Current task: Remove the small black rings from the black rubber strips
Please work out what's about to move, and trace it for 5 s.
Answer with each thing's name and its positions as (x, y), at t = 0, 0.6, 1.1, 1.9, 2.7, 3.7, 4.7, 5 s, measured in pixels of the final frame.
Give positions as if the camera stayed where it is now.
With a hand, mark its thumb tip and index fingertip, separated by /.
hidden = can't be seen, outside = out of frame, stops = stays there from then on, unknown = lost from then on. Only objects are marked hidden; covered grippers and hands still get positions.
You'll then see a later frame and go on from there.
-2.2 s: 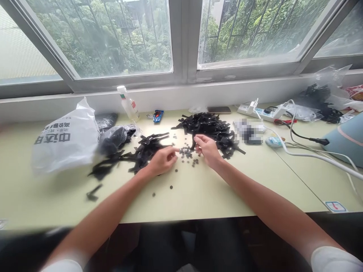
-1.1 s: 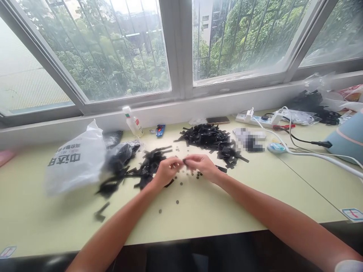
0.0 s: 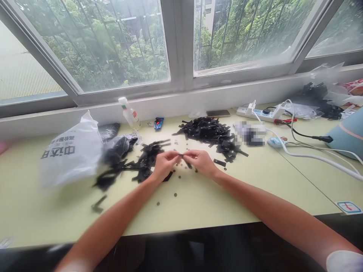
black rubber strip: (185, 160) (184, 158) (183, 157) (187, 152) (185, 153) (182, 156) (182, 155) (188, 148)
left hand: (181, 156)/(181, 156) (181, 156)/(181, 160) (182, 156)/(181, 160) (175, 159)/(181, 154) (178, 158)/(179, 160) (180, 159)/(183, 158) (175, 156)/(178, 156) (168, 159)/(178, 152)
right hand: (185, 157)/(182, 158) (185, 156)/(183, 159) (185, 157)/(183, 161) (188, 151)/(188, 155) (186, 153)/(188, 157) (184, 158)/(186, 163) (186, 155)/(186, 160) (190, 149)/(190, 153)

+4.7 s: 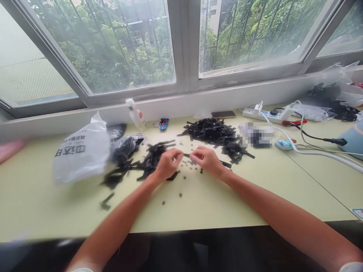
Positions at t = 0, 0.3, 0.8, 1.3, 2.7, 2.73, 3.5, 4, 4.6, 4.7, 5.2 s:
black rubber strip: (188, 156) (193, 149) (205, 143) hidden hidden hidden hidden hidden hidden hidden hidden
black rubber strip: hidden hidden (173, 154) (179, 156) (191, 153) (191, 153) (189, 157) stops
left hand: (180, 156)/(184, 156) (173, 159)/(183, 152) (170, 154)/(176, 149) (175, 155)/(180, 150) (186, 162)/(189, 162) (186, 162)/(189, 162) (187, 156)/(186, 155) (188, 158)/(189, 155) (188, 157)/(189, 158) stops
right hand: (192, 156)/(192, 161) (195, 150)/(195, 153) (208, 144)/(205, 143) (196, 153)/(193, 153) (194, 154)/(193, 159) (194, 154)/(193, 159) (190, 157)/(188, 156) (190, 156)/(188, 156) (191, 157)/(189, 159) stops

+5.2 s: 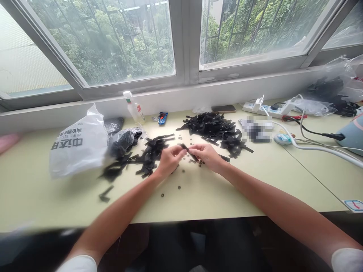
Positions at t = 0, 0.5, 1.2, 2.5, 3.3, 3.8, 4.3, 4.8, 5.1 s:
black rubber strip: (188, 150) (190, 147) (187, 152) (195, 141) hidden hidden hidden hidden hidden
black rubber strip: hidden hidden hidden (172, 153) (182, 147) (188, 146) (186, 150) (191, 142) (191, 145)
left hand: (187, 151)/(186, 154) (185, 158)/(186, 159) (185, 152)/(186, 153) (170, 153)/(175, 150) (181, 147)/(181, 141) (185, 151)/(186, 150) (185, 153)/(187, 148) (188, 157)/(191, 156) (187, 157)/(188, 159)
right hand: (189, 151)/(188, 153) (192, 148)/(196, 153) (188, 153)/(187, 157) (198, 142)/(196, 142) (191, 149)/(188, 143) (192, 146)/(193, 151) (190, 153)/(190, 154) (193, 146)/(193, 145) (194, 145)/(194, 149)

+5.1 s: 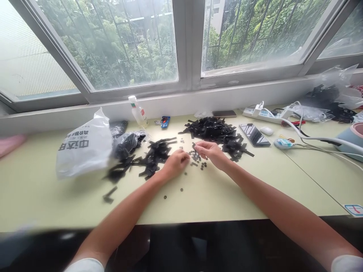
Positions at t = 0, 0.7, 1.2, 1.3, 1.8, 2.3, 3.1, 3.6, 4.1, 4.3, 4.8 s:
black rubber strip: (194, 147) (190, 150) (190, 150) (190, 151) (189, 153) (190, 153) (194, 150) (193, 151) (192, 152) (192, 153) (192, 157)
left hand: (189, 159)/(191, 161) (189, 153)/(188, 150) (189, 154)/(189, 151) (189, 154)/(189, 151) (190, 155)/(189, 151) (188, 153)/(187, 152) (187, 158)/(192, 156) (187, 157)/(189, 159) (182, 158)/(188, 159) (186, 158)/(191, 159) (188, 157)/(192, 156)
right hand: (196, 148)/(197, 152) (192, 152)/(190, 153) (192, 151)/(190, 152) (192, 152)/(189, 152) (191, 154)/(190, 154) (192, 155)/(191, 156) (195, 150)/(195, 151) (194, 152)/(194, 153) (193, 153)/(193, 154) (193, 154)/(192, 155) (192, 156)/(190, 158)

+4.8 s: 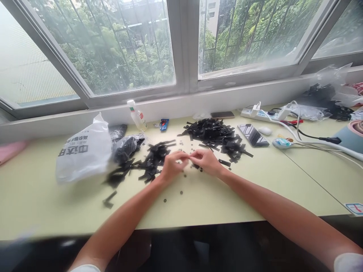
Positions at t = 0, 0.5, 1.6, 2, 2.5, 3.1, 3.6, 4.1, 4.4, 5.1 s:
black rubber strip: (191, 159) (190, 159) (194, 150) (203, 143) hidden hidden hidden hidden hidden hidden
black rubber strip: hidden hidden hidden (174, 159) (178, 155) (194, 149) (197, 149) (190, 154) (189, 156) (190, 158)
left hand: (187, 159)/(191, 158) (189, 158)/(189, 158) (175, 154)/(176, 149) (169, 157)/(175, 154) (182, 154)/(181, 145) (190, 162)/(193, 154) (189, 163)/(195, 163) (188, 156)/(188, 155) stops
right hand: (191, 158)/(190, 160) (191, 157)/(189, 158) (197, 150)/(194, 150) (202, 143)/(200, 138) (190, 156)/(188, 157) (195, 148)/(194, 150) (197, 146)/(194, 147) (191, 153)/(189, 153) (190, 155)/(187, 154) (190, 155)/(188, 157)

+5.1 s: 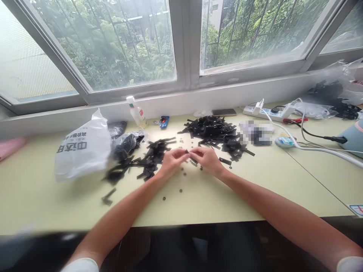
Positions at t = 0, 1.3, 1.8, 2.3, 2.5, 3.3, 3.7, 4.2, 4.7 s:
black rubber strip: (190, 156) (195, 145) (191, 154) (190, 154) (190, 155) (189, 157) (188, 159) (202, 143) hidden
left hand: (190, 155)/(189, 155) (189, 162)/(193, 163) (184, 157)/(187, 161) (186, 158)/(189, 158) (186, 157)/(190, 157) (185, 157)/(188, 159) (185, 159)/(184, 162) (173, 150)/(175, 146) (172, 146)/(172, 141)
right hand: (190, 153)/(188, 155) (197, 146)/(197, 148) (193, 153)/(192, 155) (192, 153)/(191, 156) (190, 155)/(189, 157) (189, 157)/(189, 160) (190, 159)/(189, 162) (202, 141)/(200, 141) (211, 134)/(213, 132)

